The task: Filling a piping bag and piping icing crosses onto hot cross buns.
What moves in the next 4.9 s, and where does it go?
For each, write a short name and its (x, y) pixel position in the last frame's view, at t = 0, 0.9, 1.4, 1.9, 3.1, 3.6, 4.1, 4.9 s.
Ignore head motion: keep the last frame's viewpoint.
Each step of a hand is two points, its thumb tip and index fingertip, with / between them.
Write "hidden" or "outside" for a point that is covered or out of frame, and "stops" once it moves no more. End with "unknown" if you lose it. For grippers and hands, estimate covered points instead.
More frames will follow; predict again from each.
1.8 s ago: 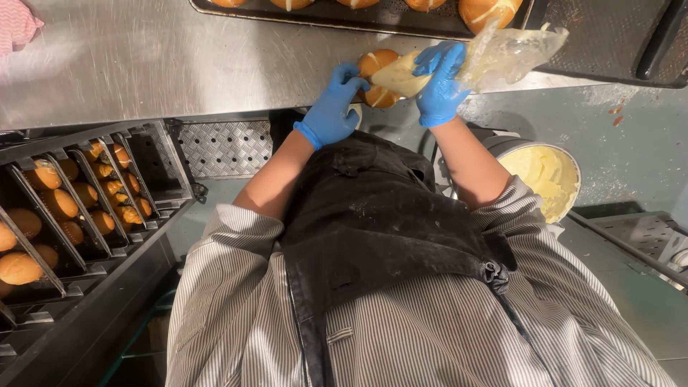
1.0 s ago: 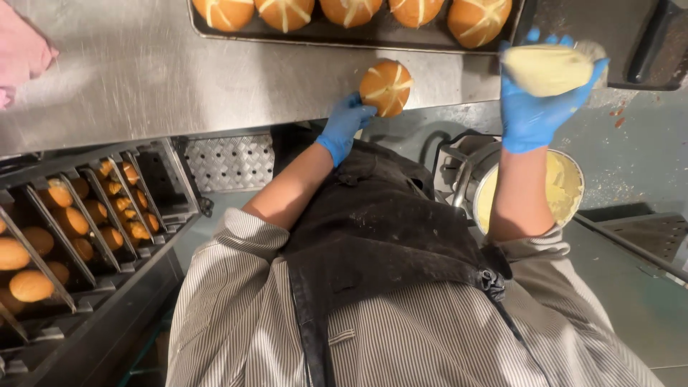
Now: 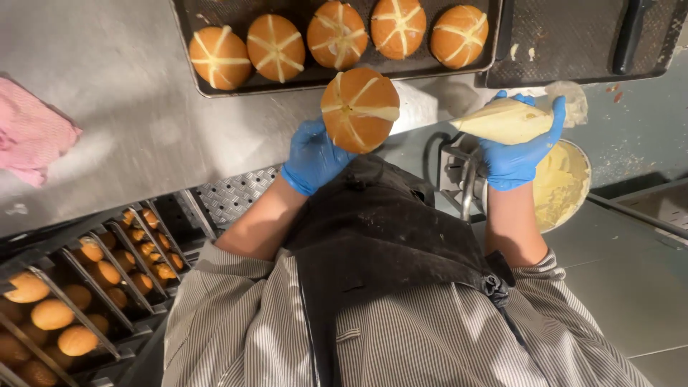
piping bag of pale yellow cream: (514, 120) (451, 118) (457, 147) (473, 165) (504, 112) (430, 99) (402, 83) (404, 85)
round golden scored bun: (360, 110) outside outside outside hidden hidden hidden hidden
round golden scored bun: hidden outside outside outside (350, 115) stops
left hand: (320, 121)/(354, 100) outside outside outside (354, 150)/(342, 119) (356, 148)/(342, 122) (359, 156)/(345, 129) (339, 129)/(342, 99)
right hand: (564, 105)/(527, 106) (471, 102)/(468, 97) (508, 146)/(474, 145) (524, 167)/(494, 156) (557, 94)/(509, 83) (466, 64)/(447, 77) (388, 79)/(381, 87) (391, 77)/(382, 95)

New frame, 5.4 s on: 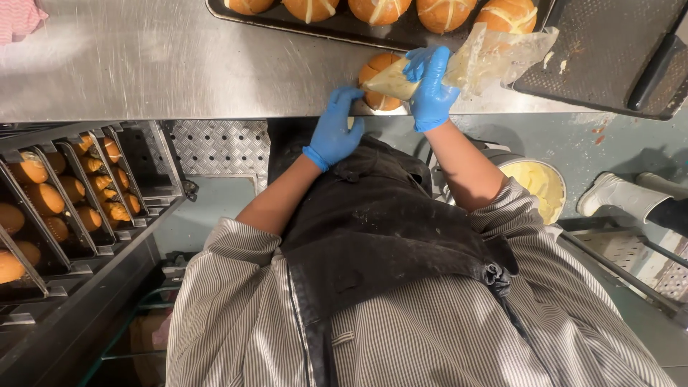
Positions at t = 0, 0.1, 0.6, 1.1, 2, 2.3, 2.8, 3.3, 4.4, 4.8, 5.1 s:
piping bag of pale yellow cream: (451, 67) (453, 67) (460, 73) (466, 76) (474, 79) (471, 87) (472, 88) (465, 88) (492, 86) (542, 78) (594, 108)
round golden scored bun: (383, 82) (383, 81) (389, 80) (395, 80) (403, 80) (404, 81) (410, 81) (408, 82) (408, 80) (411, 79) (424, 79)
left hand: (360, 123)/(363, 93) (354, 110)/(355, 81) (357, 105)/(373, 83) (365, 89)/(389, 50) (374, 86)/(397, 60) (366, 100)/(385, 81) (377, 81)/(406, 48) (367, 102)/(390, 86) (385, 88)/(384, 79) (392, 84)/(393, 79) (415, 85)/(415, 75)
right hand: (441, 51)/(422, 69) (445, 52)/(427, 70) (450, 57)/(434, 71) (455, 57)/(435, 71) (464, 60)/(444, 73) (460, 62)/(440, 78) (461, 68)/(444, 74) (457, 70)/(436, 75) (478, 65)/(464, 72) (587, 59)/(575, 49) (654, 110)/(617, 92)

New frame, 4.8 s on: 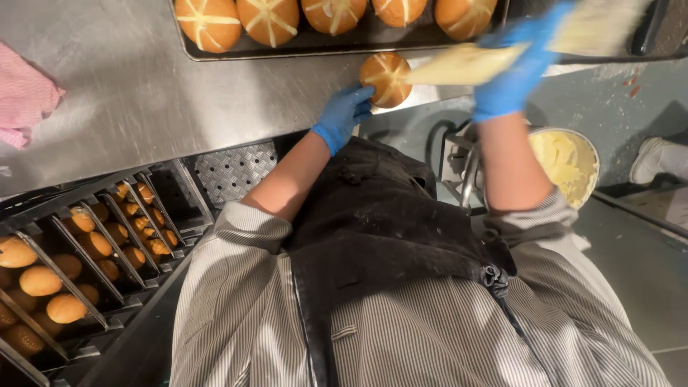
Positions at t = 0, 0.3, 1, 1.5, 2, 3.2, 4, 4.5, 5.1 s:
piping bag of pale yellow cream: (511, 52) (574, 69) (575, 111) (542, 152) (544, 145) (450, 69) (430, 67) (420, 72) (428, 67)
round golden scored bun: (385, 80) (398, 77) outside outside outside hidden hidden hidden hidden
round golden scored bun: hidden hidden outside outside outside (363, 82) stops
left hand: (369, 88)/(372, 82) (393, 84)/(392, 74) outside outside outside (363, 126)/(357, 93) (361, 123)/(351, 92) (346, 117)/(336, 93) (344, 119)/(351, 93)
right hand: (552, 22)/(538, 15) (640, 58)/(593, 48) (633, 110)/(592, 107) (579, 145)/(575, 142) (600, 145)/(579, 109) (477, 37)/(450, 51) (402, 57)/(391, 72) (396, 57)/(384, 73) (408, 46)/(395, 65)

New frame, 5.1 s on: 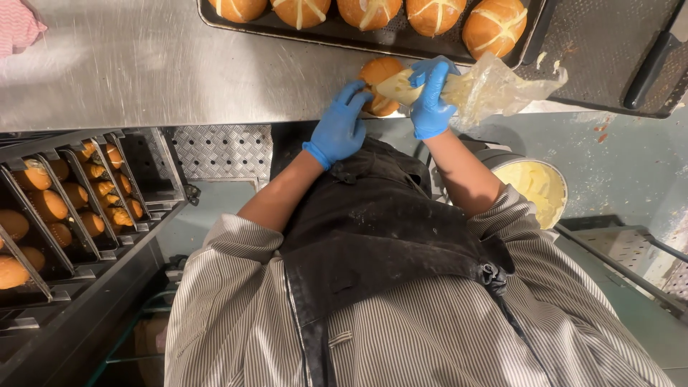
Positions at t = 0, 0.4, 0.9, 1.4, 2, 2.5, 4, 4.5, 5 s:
piping bag of pale yellow cream: (454, 88) (458, 84) (460, 89) (452, 82) (462, 86) (465, 87) (462, 113) (549, 119) (563, 142)
round golden scored bun: (382, 85) (383, 84) (385, 86) (389, 88) (393, 88) (398, 90) (408, 93) (417, 96) (436, 91)
left hand: (357, 122)/(370, 97) (354, 110)/(366, 74) (357, 106)/(374, 72) (359, 128)/(373, 101) (362, 110)/(379, 84) (364, 96)/(388, 63) (378, 105)/(383, 84) (396, 124)/(404, 99) (419, 107)/(423, 82)
right hand: (439, 64)/(420, 79) (440, 61)/(424, 78) (440, 62)/(425, 81) (431, 62)/(418, 70) (443, 59)/(429, 76) (450, 62)/(438, 77) (450, 87)/(436, 96) (598, 102)/(574, 97) (610, 143)/(579, 131)

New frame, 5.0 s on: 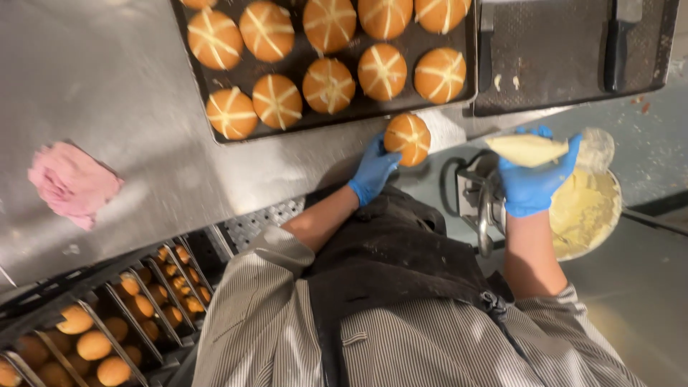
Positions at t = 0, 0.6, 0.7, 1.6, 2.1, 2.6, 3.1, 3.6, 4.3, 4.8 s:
piping bag of pale yellow cream: (537, 149) (539, 185) (538, 199) (553, 205) (573, 142) (518, 135) (450, 128) (438, 132) (453, 143) (457, 136)
round golden scored bun: (407, 139) outside outside outside hidden hidden hidden hidden hidden hidden
round golden scored bun: hidden outside outside outside (391, 155) (386, 149) (384, 145) (384, 144) (392, 145) (399, 142)
left hand: (399, 154)/(397, 133) outside outside outside (384, 178)/(399, 142) (378, 173)/(381, 154) (386, 177)/(379, 151) (379, 177)/(371, 158) (367, 162)/(376, 143) (376, 157)/(385, 124)
right hand: (582, 139)/(547, 137) (585, 184)/(553, 181) (586, 199)/(553, 189) (585, 210)/(560, 191) (609, 123)/(588, 116) (542, 113)/(524, 122) (444, 118)/(428, 126) (407, 127)/(400, 141) (423, 132)/(416, 144) (427, 122)/(418, 136)

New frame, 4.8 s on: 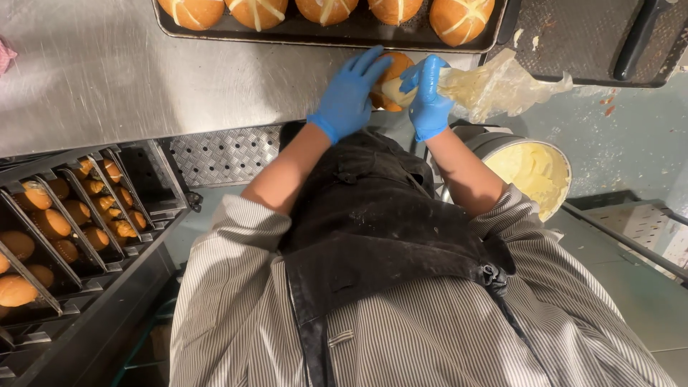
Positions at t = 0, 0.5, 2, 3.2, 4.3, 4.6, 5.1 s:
piping bag of pale yellow cream: (460, 86) (462, 88) (464, 93) (468, 108) (498, 77) (486, 68) (558, 131)
round golden scored bun: (392, 81) (393, 81) (399, 88) (398, 87) (400, 83) (399, 81) (419, 78)
left hand: (362, 94)/(382, 54) (361, 119)/(379, 94) (364, 112)/(382, 96) (363, 122)/(362, 84) (378, 109)/(374, 90) (380, 110)/(378, 90) (413, 95)/(417, 83)
right hand: (431, 61)/(415, 78) (413, 67)/(415, 74) (441, 62)/(425, 77) (442, 76)/(426, 92) (492, 55)/(460, 71) (472, 50)/(450, 65) (608, 120)/(575, 123)

